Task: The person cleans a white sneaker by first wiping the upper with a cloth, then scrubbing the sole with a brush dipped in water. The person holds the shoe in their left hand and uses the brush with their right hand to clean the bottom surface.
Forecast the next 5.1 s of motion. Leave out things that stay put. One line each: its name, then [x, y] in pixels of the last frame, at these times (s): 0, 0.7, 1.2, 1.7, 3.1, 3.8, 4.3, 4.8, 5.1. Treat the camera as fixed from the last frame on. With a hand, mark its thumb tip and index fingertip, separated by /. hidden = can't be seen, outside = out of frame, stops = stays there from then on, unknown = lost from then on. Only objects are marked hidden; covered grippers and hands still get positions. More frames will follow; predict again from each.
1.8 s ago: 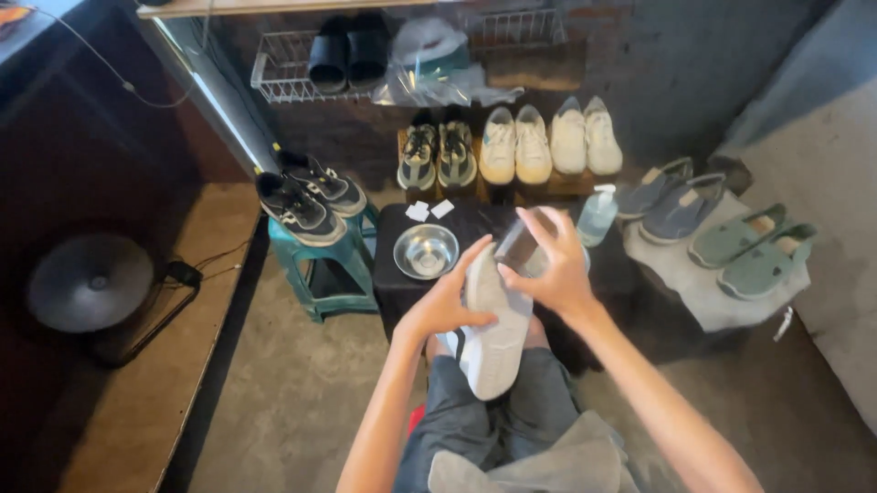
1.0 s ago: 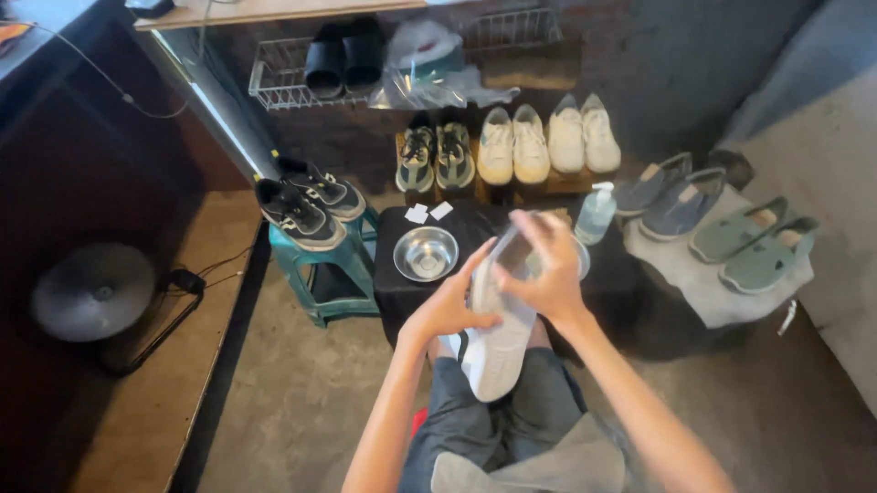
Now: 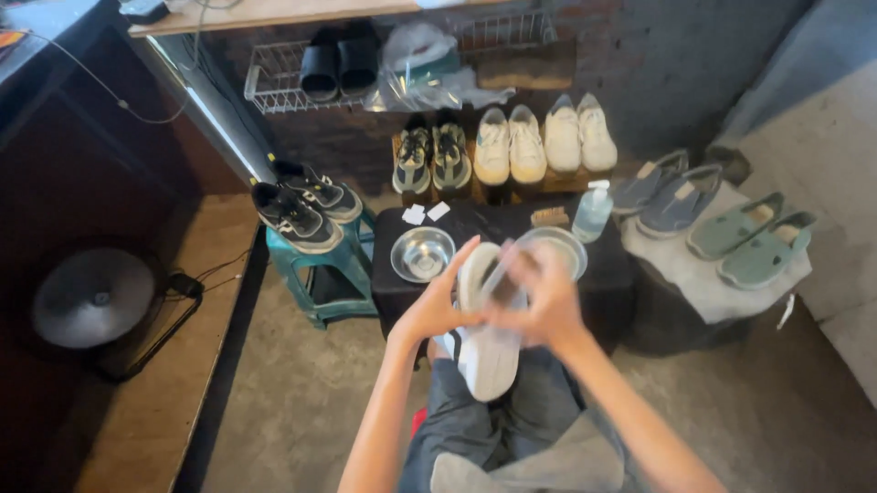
dark rectangular scrub brush: [504, 282] [511, 293] [504, 284] [539, 283] [530, 266] [493, 277] [499, 283] [488, 281] [573, 232]
right hand: [482, 308]/[503, 256] [493, 304]/[521, 257] [485, 293]/[518, 250] [498, 293]/[537, 260] [489, 281]/[532, 248] [472, 290]/[510, 246] [483, 289]/[519, 240] [473, 288]/[506, 235] [550, 237]/[582, 220]

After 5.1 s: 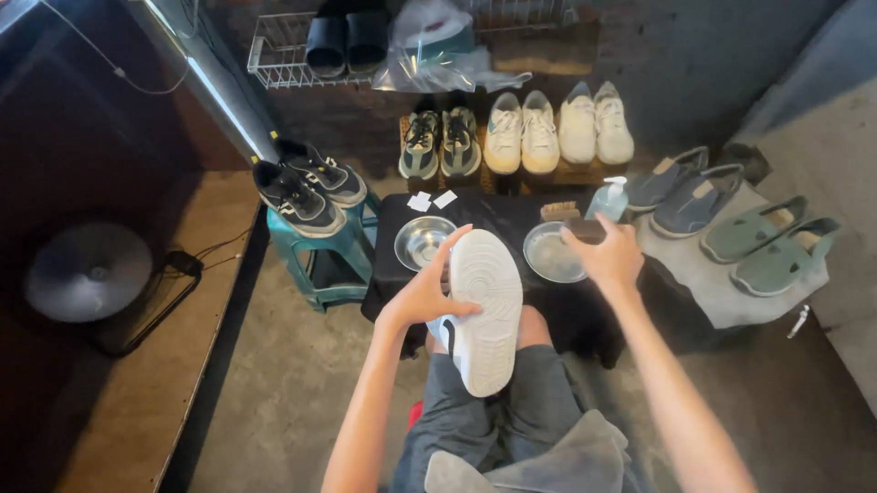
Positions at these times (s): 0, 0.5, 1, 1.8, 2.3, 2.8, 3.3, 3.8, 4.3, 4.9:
dark rectangular scrub brush: [586, 230] [561, 258] [580, 237] [504, 293] [515, 284] [525, 285] [507, 296] [531, 301] [521, 290] [540, 279]
left hand: [484, 312]/[473, 219] [486, 301]/[470, 214] [484, 304]/[468, 216] [483, 272]/[472, 217] [480, 273]/[470, 218] [486, 273]/[475, 217] stops
right hand: [563, 234]/[596, 218] [542, 263]/[574, 243] [555, 243]/[596, 223] [486, 319]/[514, 266] [490, 304]/[530, 256] [494, 299]/[541, 253] [484, 312]/[521, 273] [500, 314]/[531, 278] [492, 306]/[526, 270] [494, 302]/[532, 266]

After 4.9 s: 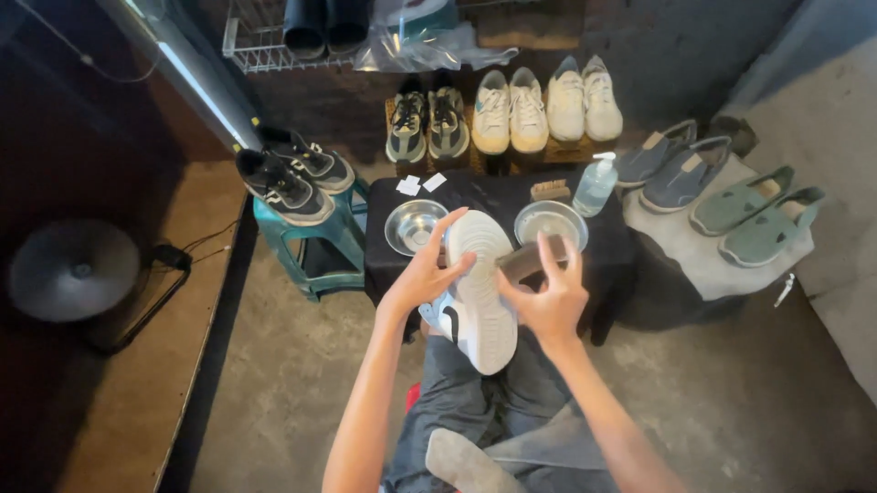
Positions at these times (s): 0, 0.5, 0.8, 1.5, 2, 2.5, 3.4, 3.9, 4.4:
dark rectangular scrub brush: [529, 259] [524, 257] [527, 256] [497, 287] [490, 303] [507, 262] [489, 288] [522, 252] [511, 279]
right hand: [484, 283]/[521, 246] [486, 291]/[518, 245] [493, 282]/[527, 237] [475, 309]/[494, 259] [471, 320]/[492, 263] [482, 283]/[511, 230] [472, 304]/[502, 249] [491, 279]/[524, 233] [486, 307]/[515, 255]

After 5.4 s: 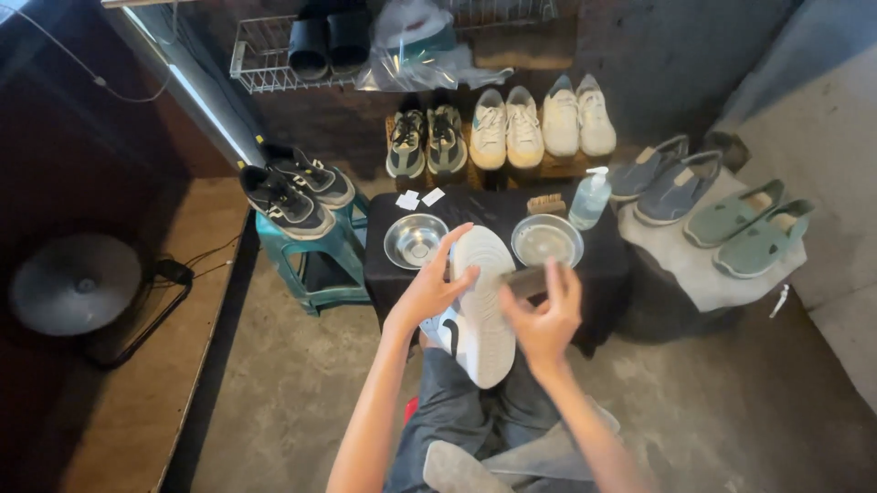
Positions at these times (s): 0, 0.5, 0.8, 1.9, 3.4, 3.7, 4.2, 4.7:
white sneaker with black swoosh: [481, 307] [479, 306] [479, 300] [481, 304] [476, 303] [476, 298] [454, 303] [455, 298]
dark rectangular scrub brush: [529, 282] [496, 294] [516, 270] [494, 280] [508, 300] [508, 308] [500, 319] [489, 320]
left hand: [480, 267]/[472, 221] [473, 261]/[467, 216] [476, 264]/[467, 212] [480, 259]/[475, 216] [475, 262]/[470, 219] [464, 253]/[457, 214] [425, 247]/[417, 217] [442, 263]/[408, 212]
right hand: [498, 295]/[543, 264] [473, 318]/[512, 271] [485, 300]/[520, 254] [473, 305]/[505, 249] [483, 326]/[516, 277] [483, 336]/[516, 284] [481, 338]/[512, 291] [463, 338]/[497, 292]

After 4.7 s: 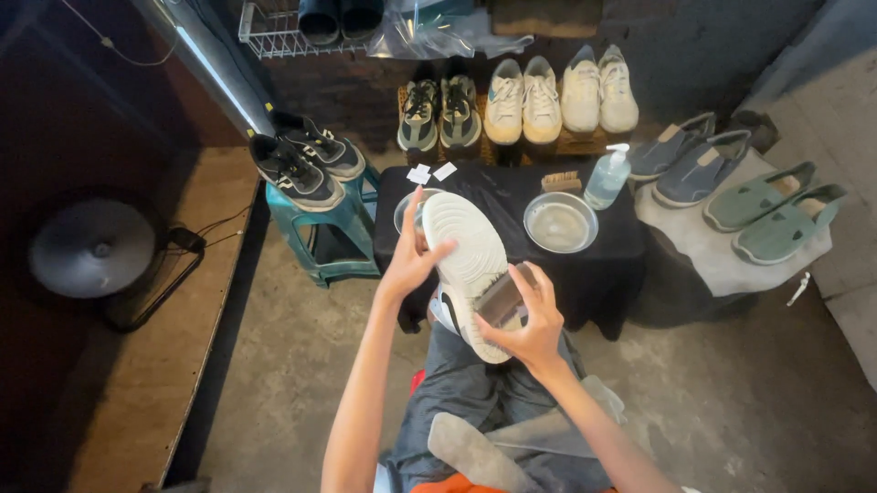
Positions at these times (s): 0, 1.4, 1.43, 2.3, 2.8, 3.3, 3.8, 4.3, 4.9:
white sneaker with black swoosh: [467, 275] [473, 271] [472, 269] [474, 273] [478, 277] [476, 277] [468, 269] [453, 254] [453, 256]
dark rectangular scrub brush: [502, 299] [492, 248] [496, 238] [505, 248] [502, 285] [514, 275] [556, 229] [548, 263] [543, 281]
left hand: [455, 239]/[422, 185] [473, 243]/[441, 180] [473, 243]/[441, 180] [474, 245]/[441, 182] [476, 248]/[445, 185] [476, 248]/[445, 185] [450, 234]/[413, 190] [418, 209]/[408, 212] [410, 215]/[394, 223]
right hand: [474, 315]/[510, 271] [480, 283]/[481, 224] [484, 268]/[490, 209] [479, 276]/[509, 224] [491, 310]/[503, 248] [497, 298]/[507, 236] [536, 248]/[561, 205] [559, 251]/[553, 255] [561, 260]/[535, 275]

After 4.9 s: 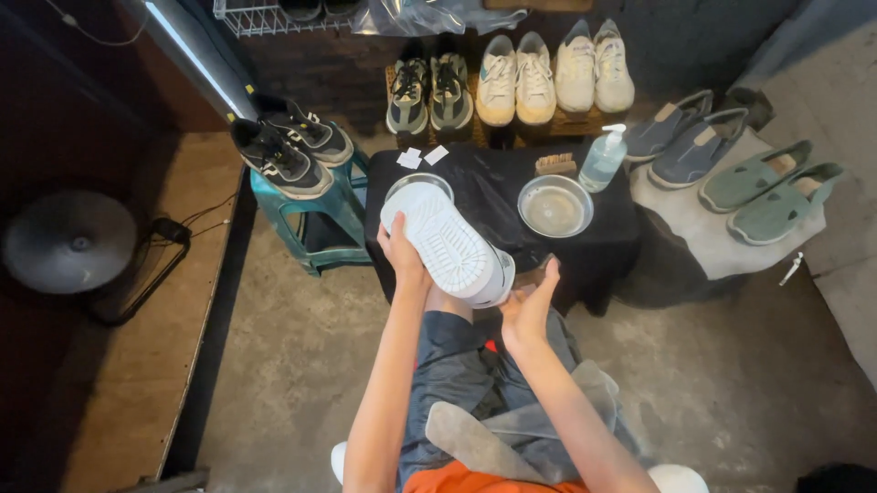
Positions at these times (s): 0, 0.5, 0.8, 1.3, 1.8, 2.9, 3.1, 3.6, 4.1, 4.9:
white sneaker with black swoosh: [447, 246] [456, 248] [450, 256] [472, 277] [465, 285] [468, 296] [469, 292] [465, 279] [461, 270] [461, 263]
dark rectangular scrub brush: [539, 271] [539, 269] [534, 258] [530, 269] [491, 312] [472, 319] [487, 266] [463, 334] [466, 300] [466, 270]
left hand: [401, 205]/[384, 213] [417, 207]/[393, 209] [417, 208]/[398, 198] [447, 231]/[420, 199] [452, 245]/[426, 208] [456, 246]/[443, 213] [459, 241]/[442, 207] [452, 232]/[446, 204] [448, 218]/[440, 190] [448, 214]/[445, 187]
right hand: [558, 251]/[531, 265] [559, 253]/[534, 263] [549, 244]/[538, 261] [513, 261]/[540, 258] [474, 342]/[492, 275] [465, 349]/[461, 281] [471, 318]/[471, 254] [465, 365]/[445, 298] [462, 334]/[451, 268] [461, 321]/[454, 257]

